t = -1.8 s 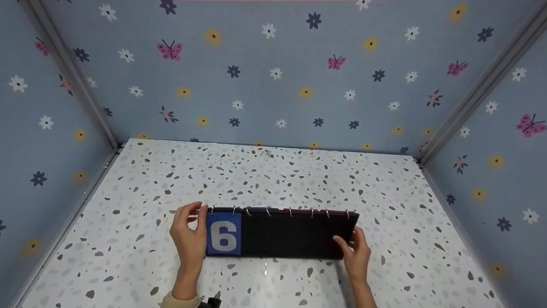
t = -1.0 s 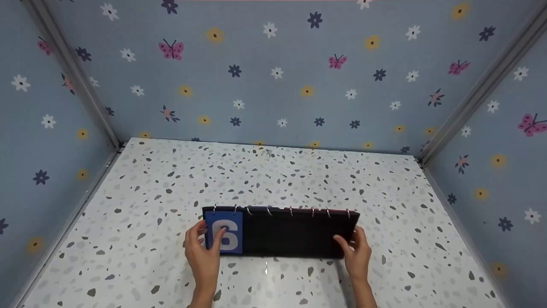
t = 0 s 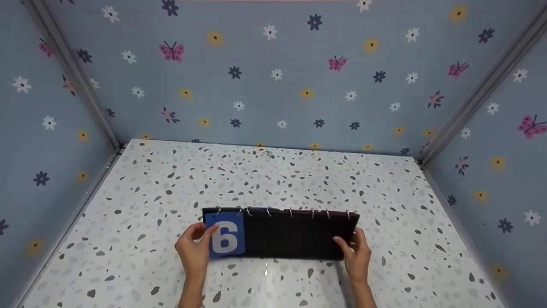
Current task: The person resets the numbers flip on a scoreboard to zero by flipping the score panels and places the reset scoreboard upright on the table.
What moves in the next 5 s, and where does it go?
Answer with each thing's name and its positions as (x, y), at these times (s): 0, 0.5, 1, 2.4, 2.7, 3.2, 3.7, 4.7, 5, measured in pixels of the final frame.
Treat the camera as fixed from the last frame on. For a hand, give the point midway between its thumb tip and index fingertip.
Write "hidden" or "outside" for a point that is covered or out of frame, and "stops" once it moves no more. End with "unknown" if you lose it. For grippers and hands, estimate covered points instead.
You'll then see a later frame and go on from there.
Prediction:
blue score card with 6 and 5 on its two sides: (226, 235) (222, 241) (222, 248) (224, 178) (226, 181) hidden hidden hidden hidden
left hand: (206, 222) (204, 222) (203, 222) (203, 183) (204, 183) (201, 190) (192, 206) (207, 225) (208, 225)

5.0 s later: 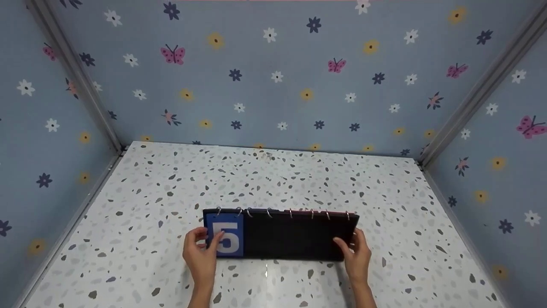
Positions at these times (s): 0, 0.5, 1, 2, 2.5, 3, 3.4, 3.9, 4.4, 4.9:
blue score card with 5 and 4 on its two sides: (226, 236) (225, 236) (222, 243) (218, 234) (224, 193) (224, 179) (227, 184) (221, 206) hidden hidden
left hand: (209, 226) (206, 226) (202, 228) (200, 218) (203, 194) (206, 182) (206, 182) (202, 191) (194, 206) (205, 223)

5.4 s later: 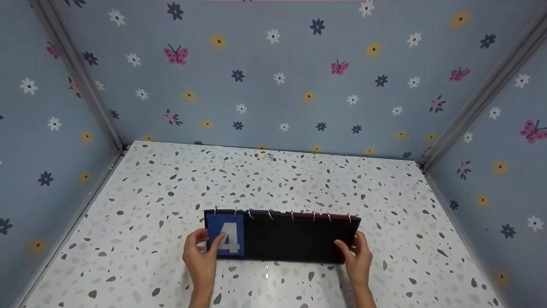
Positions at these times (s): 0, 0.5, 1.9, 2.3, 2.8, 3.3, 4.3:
blue score card with 4 and 3 on its two sides: (226, 235) (228, 237) (221, 249) (221, 244) (225, 197) (225, 180) (225, 201)
left hand: (210, 228) (209, 229) (197, 229) (200, 223) (204, 200) (205, 187) (203, 189)

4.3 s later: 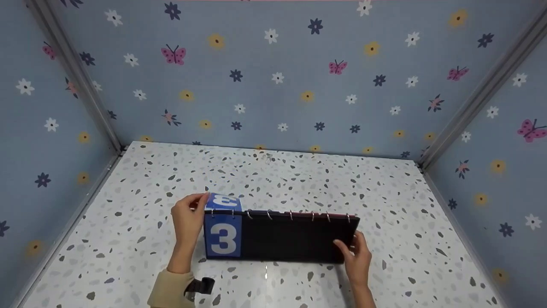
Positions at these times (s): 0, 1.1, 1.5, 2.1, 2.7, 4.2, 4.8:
blue score card with 3 and 2 on its two sides: (224, 236) (223, 237) (225, 236) (224, 238) (222, 245) (217, 196) (224, 182)
left hand: (202, 190) (204, 222) (208, 226) (207, 228) (200, 228) (199, 199) (203, 184)

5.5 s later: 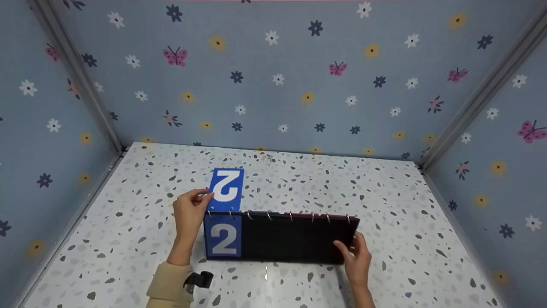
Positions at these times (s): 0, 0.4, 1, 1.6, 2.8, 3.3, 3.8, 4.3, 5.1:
blue score card with 3 and 2 on its two sides: (226, 189) (224, 209) hidden hidden hidden hidden hidden hidden hidden
blue score card with 2 and 1 on its two sides: (224, 237) (224, 237) (224, 237) (223, 236) (224, 246) (219, 251) (216, 248) (213, 227) (221, 185)
left hand: (204, 188) (204, 192) (197, 205) (203, 224) (202, 237) (198, 239) (191, 229) (194, 218) (201, 182)

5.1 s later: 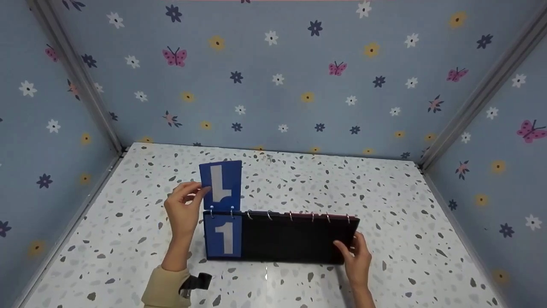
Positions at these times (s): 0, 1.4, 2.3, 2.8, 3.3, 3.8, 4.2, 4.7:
blue score card with 1 and 0 on its two sides: (224, 236) (224, 236) (224, 236) (225, 245) (223, 248) (217, 232) (216, 212) (223, 190)
left hand: (201, 182) (196, 198) (205, 228) (203, 234) (197, 235) (196, 223) (196, 209) (203, 186)

